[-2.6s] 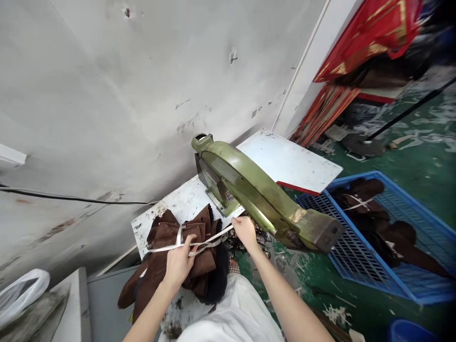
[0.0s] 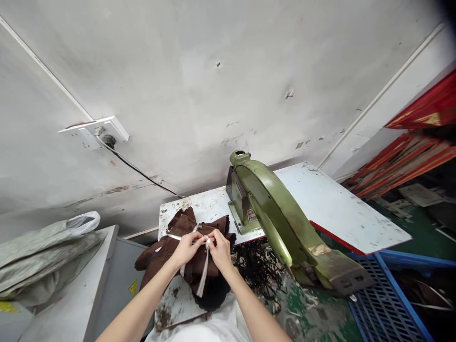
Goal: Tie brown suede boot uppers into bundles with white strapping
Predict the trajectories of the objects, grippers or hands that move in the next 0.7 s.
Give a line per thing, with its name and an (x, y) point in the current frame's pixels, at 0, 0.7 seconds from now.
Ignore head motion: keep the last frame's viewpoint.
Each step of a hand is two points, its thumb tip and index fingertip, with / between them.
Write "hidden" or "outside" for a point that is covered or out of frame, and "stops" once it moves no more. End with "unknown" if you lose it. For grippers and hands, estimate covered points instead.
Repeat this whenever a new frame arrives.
bundle of brown suede boot uppers: (182, 253) (193, 257)
left hand: (207, 239)/(208, 242) (199, 239)/(196, 246)
right hand: (211, 240)/(210, 242) (227, 245)/(230, 251)

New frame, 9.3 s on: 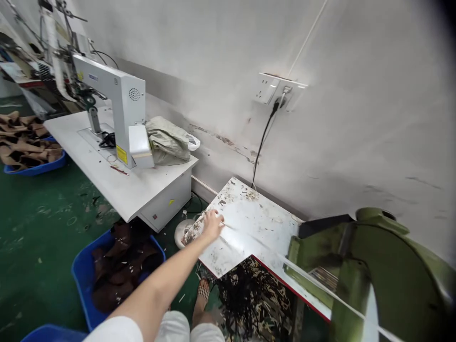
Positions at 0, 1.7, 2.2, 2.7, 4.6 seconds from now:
bundle of brown suede boot uppers: hidden (96, 267) (96, 267) (91, 263) (71, 329)

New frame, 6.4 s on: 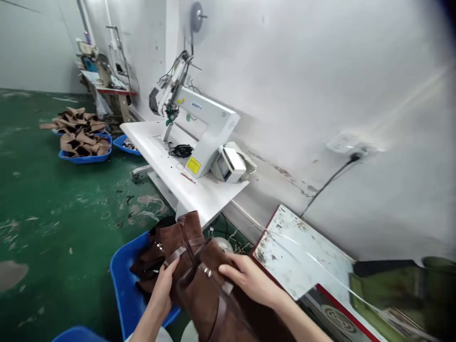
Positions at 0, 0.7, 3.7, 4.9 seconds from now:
bundle of brown suede boot uppers: (203, 282) (300, 266) hidden hidden
bundle of brown suede boot uppers with black lining: hidden hidden (164, 236) (148, 247)
right hand: (220, 262)/(224, 271) (295, 229)/(297, 232) (161, 241)/(164, 240) (165, 251)/(152, 242)

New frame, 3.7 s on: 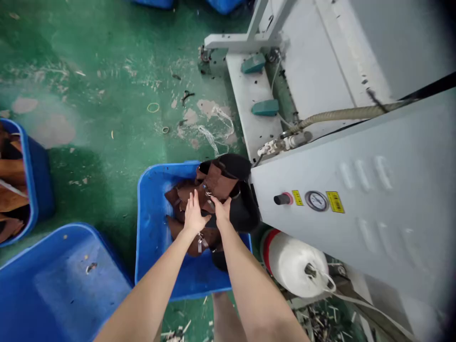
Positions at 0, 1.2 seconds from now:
bundle of brown suede boot uppers with black lining: (217, 187) (176, 230)
left hand: (207, 215)/(196, 190) (147, 253)/(159, 249)
right hand: (208, 195)/(214, 193) (225, 321)/(185, 275)

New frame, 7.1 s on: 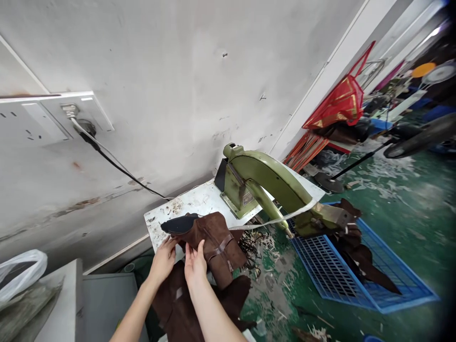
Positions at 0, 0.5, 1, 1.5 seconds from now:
bundle of brown suede boot uppers: (182, 306) (182, 306) (188, 318) (192, 329)
left hand: (175, 252)/(183, 247) (175, 258)/(179, 258) (216, 244)/(207, 222) (216, 244)/(206, 222)

